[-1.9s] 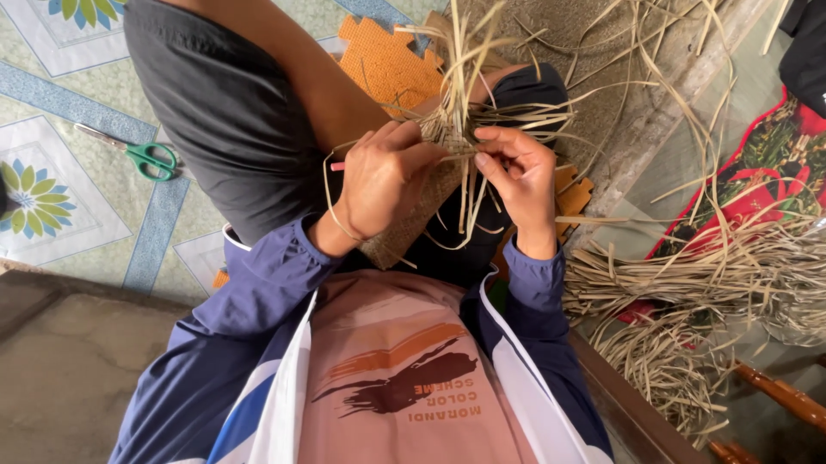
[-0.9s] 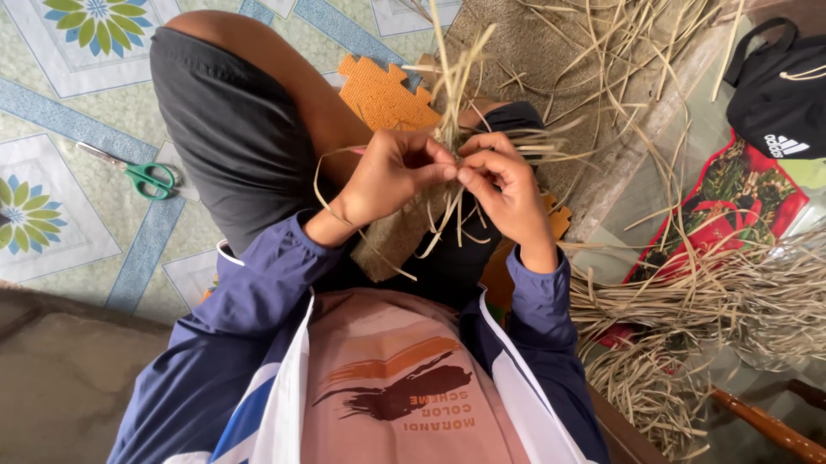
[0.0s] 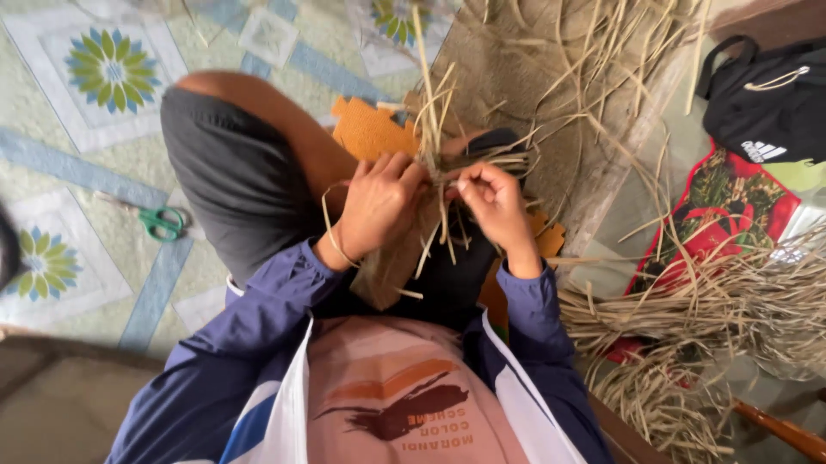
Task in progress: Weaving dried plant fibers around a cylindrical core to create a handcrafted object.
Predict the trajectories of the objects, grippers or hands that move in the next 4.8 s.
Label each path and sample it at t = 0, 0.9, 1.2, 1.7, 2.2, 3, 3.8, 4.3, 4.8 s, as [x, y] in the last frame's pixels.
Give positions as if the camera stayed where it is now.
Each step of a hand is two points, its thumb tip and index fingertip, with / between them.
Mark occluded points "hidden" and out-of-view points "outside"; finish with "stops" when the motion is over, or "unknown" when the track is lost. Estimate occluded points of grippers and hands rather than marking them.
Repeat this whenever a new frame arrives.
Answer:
woven straw cylinder with loose fiber ends: [403, 247] [405, 278] [404, 262] [397, 243] [392, 249] [396, 243] [393, 236] stops
thin pink-handled tool: [348, 184] [354, 228] [358, 219] [346, 194] [341, 205] [343, 208] [417, 162] [429, 166] [430, 172]
left hand: [425, 189]/[416, 185] [440, 224]/[427, 226] [435, 212]/[425, 213] [430, 177]/[416, 180] [420, 188]/[418, 182] [411, 191]/[429, 189] [422, 183]/[427, 188] [437, 184]/[420, 195] [437, 189]/[414, 197]
right hand: [456, 187]/[456, 186] [451, 226]/[448, 224] [458, 223]/[459, 220] [456, 197]/[458, 191] [452, 196]/[451, 193] [451, 190]/[451, 193] [447, 197]/[444, 189] [442, 203]/[443, 197] [442, 195]/[444, 197]

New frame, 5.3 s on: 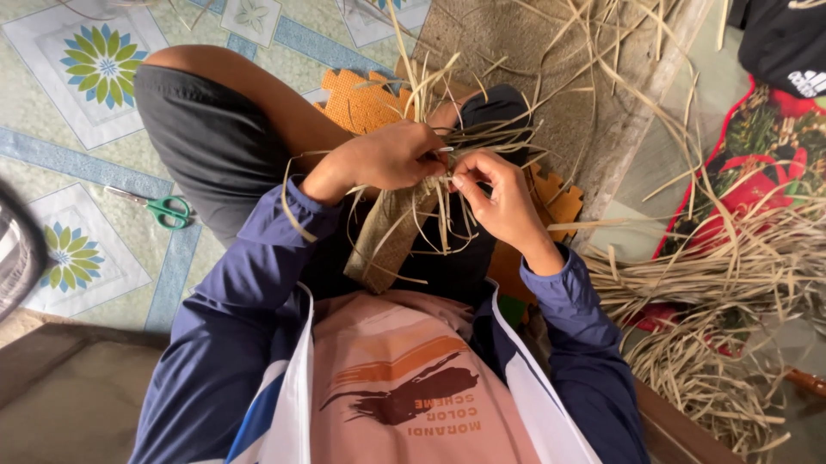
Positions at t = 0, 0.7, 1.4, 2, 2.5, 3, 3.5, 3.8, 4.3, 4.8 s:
woven straw cylinder with loose fiber ends: [396, 220] [391, 218] [401, 219] [403, 228] [404, 224] [399, 230] [406, 219] stops
thin pink-handled tool: [439, 151] [439, 151] [355, 188] [384, 181] [399, 163] [405, 173] [337, 217] [343, 195] [353, 185] [346, 188]
left hand: [450, 169]/[425, 178] [444, 171]/[429, 177] [415, 179]/[407, 165] [429, 177]/[417, 175] [413, 185]/[405, 188] [436, 183]/[429, 180] [421, 178]/[424, 171] [425, 181]/[425, 174] [420, 171]/[430, 174] [415, 174]/[418, 171]
right hand: [453, 174]/[455, 179] [457, 176]/[457, 176] [445, 181]/[451, 167] [437, 175]/[440, 167] [447, 177]/[448, 162] [437, 174]/[443, 161] [452, 171]/[458, 154] [451, 170]/[461, 148] [452, 171]/[463, 150] [462, 170]/[454, 166]

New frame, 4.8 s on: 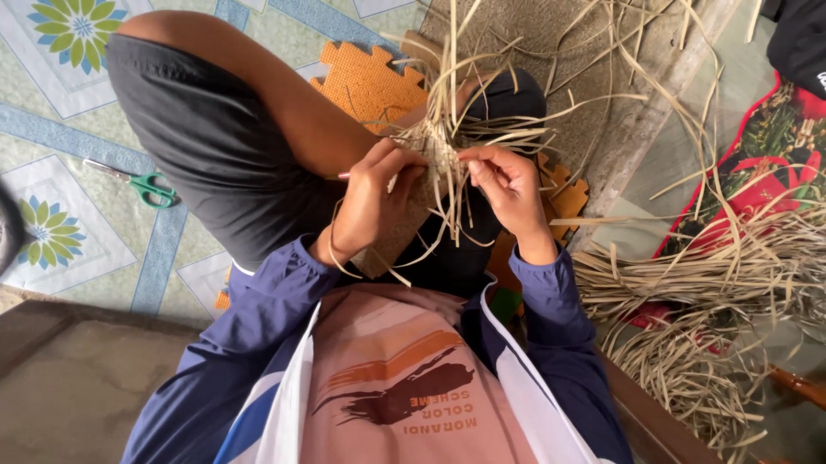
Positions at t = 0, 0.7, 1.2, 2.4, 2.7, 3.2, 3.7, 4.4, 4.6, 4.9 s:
woven straw cylinder with loose fiber ends: [410, 209] [413, 208] [415, 204] [404, 186] [414, 182] [414, 177] [411, 181] [420, 196] stops
thin pink-handled tool: [348, 175] [359, 174] [361, 175] [368, 174] [369, 174] [370, 172] [375, 174] [363, 173] [361, 174] [353, 173]
left hand: [423, 166]/[426, 162] [434, 167]/[436, 166] [436, 167]/[439, 163] [441, 168]/[451, 168] [437, 166]/[451, 166] [439, 166]/[454, 164] [448, 171]/[456, 165] [432, 166]/[446, 164] [425, 167]/[441, 166] [419, 166]/[434, 166]
right hand: [468, 163]/[460, 157] [475, 177]/[480, 170] [463, 176]/[466, 169] [469, 177]/[476, 175] [481, 178]/[490, 175] [481, 175]/[487, 173] [483, 181]/[494, 178] [482, 169]/[488, 163] [480, 165]/[484, 163] [476, 164]/[480, 165]

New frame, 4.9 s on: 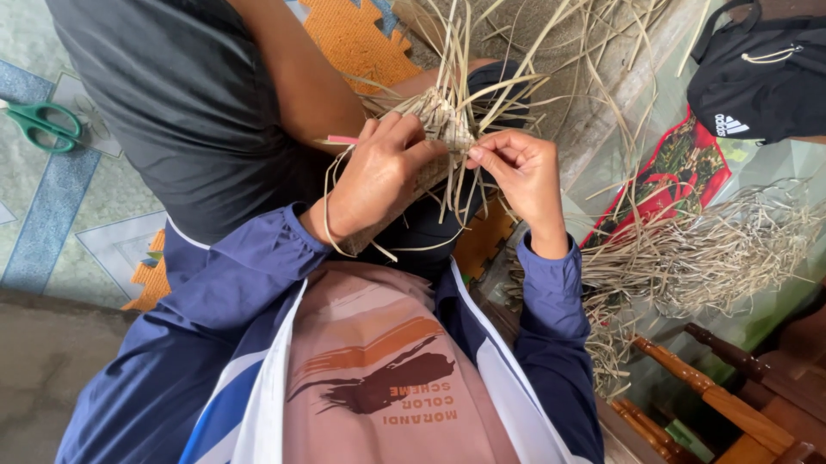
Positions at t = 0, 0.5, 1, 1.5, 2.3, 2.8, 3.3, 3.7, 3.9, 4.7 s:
woven straw cylinder with loose fiber ends: [410, 178] [408, 186] [394, 172] [388, 173] [378, 169] [383, 182] [394, 172] [404, 179] [403, 182] [418, 177]
thin pink-handled tool: [352, 140] [355, 145] [441, 95] [440, 101] [435, 97] [380, 128] [378, 155] [399, 135] [379, 125] [405, 90]
left hand: [431, 147]/[446, 149] [419, 150]/[426, 145] [446, 123]/[434, 122] [447, 136]/[428, 135] [433, 128]/[417, 121] [418, 136]/[420, 124] [428, 152]/[419, 143] [418, 150]/[413, 147] [403, 147]/[402, 146] [415, 130]/[421, 122]
right hand: [473, 151]/[476, 152] [460, 154]/[472, 151] [455, 136]/[455, 131] [449, 139]/[452, 132] [438, 136]/[444, 121] [439, 138]/[444, 113] [439, 148]/[438, 117] [446, 151]/[447, 128] [452, 145]/[447, 132] [506, 126]/[510, 113]

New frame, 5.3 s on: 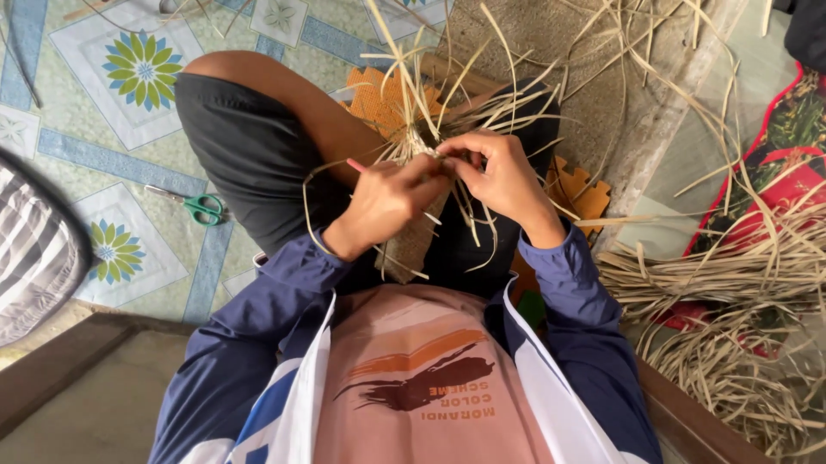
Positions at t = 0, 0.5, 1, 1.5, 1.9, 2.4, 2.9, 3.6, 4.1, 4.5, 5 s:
woven straw cylinder with loose fiber ends: [416, 217] [383, 124] [397, 109] [415, 130] [418, 163] [426, 163] [435, 167] [414, 213] [412, 209] [410, 207] [427, 191]
thin pink-handled tool: [364, 169] hidden hidden hidden [461, 254] [432, 231] [469, 284] [447, 282] hidden hidden hidden
left hand: [444, 186]/[443, 184] [439, 277]/[444, 214] [445, 182]/[443, 187] [454, 200]/[446, 192] [478, 244]/[485, 217] [462, 214]/[465, 207] [503, 283]/[491, 281] [406, 286]/[435, 263] [457, 237]/[478, 221] [462, 230]/[476, 225] [502, 245]/[500, 246]
right hand: [449, 163]/[440, 149] [500, 120]/[499, 120] [464, 203]/[474, 201] [472, 210]/[477, 209] [511, 219]/[515, 214] [490, 230]/[502, 210] [501, 217]/[513, 202] [493, 224]/[493, 201] [490, 221]/[497, 209] [494, 225]/[504, 214] [516, 253]/[530, 236]

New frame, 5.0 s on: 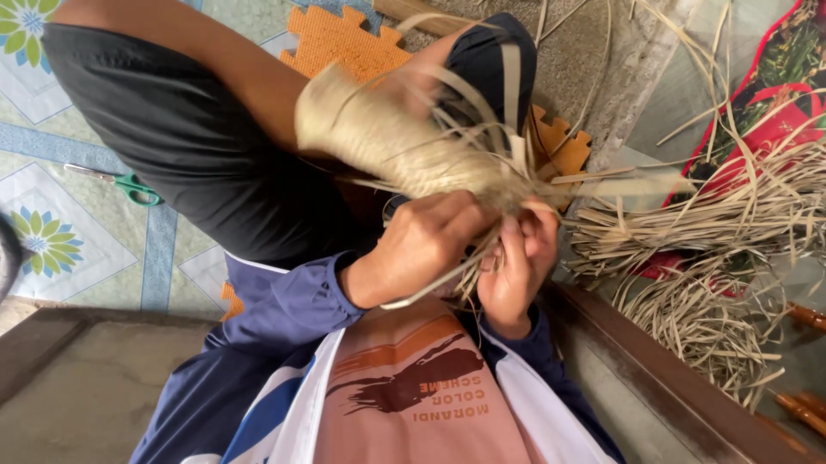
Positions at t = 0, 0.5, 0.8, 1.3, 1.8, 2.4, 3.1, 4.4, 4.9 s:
woven straw cylinder with loose fiber ends: [403, 148] [383, 90] [384, 91] [373, 103] [394, 107] [398, 105] [399, 105] [390, 107] [393, 112]
thin pink-handled tool: hidden [281, 151] [312, 163] [310, 182] [340, 168] [331, 167] [317, 212] [417, 255] [413, 254]
left hand: [493, 215]/[490, 214] [385, 158]/[378, 156] [396, 164]/[393, 162] [401, 182]/[392, 192] [415, 177]/[409, 181] [408, 174]/[396, 189] [393, 195]/[379, 199] [412, 184]/[414, 207] [411, 187]/[412, 212]
right hand: [505, 215]/[521, 195] [395, 218]/[413, 158] [476, 200]/[471, 167] [439, 205]/[438, 206] [453, 197]/[457, 192] [451, 197]/[455, 193] [439, 193]/[440, 188] [416, 182]/[413, 176] [428, 180]/[428, 177]

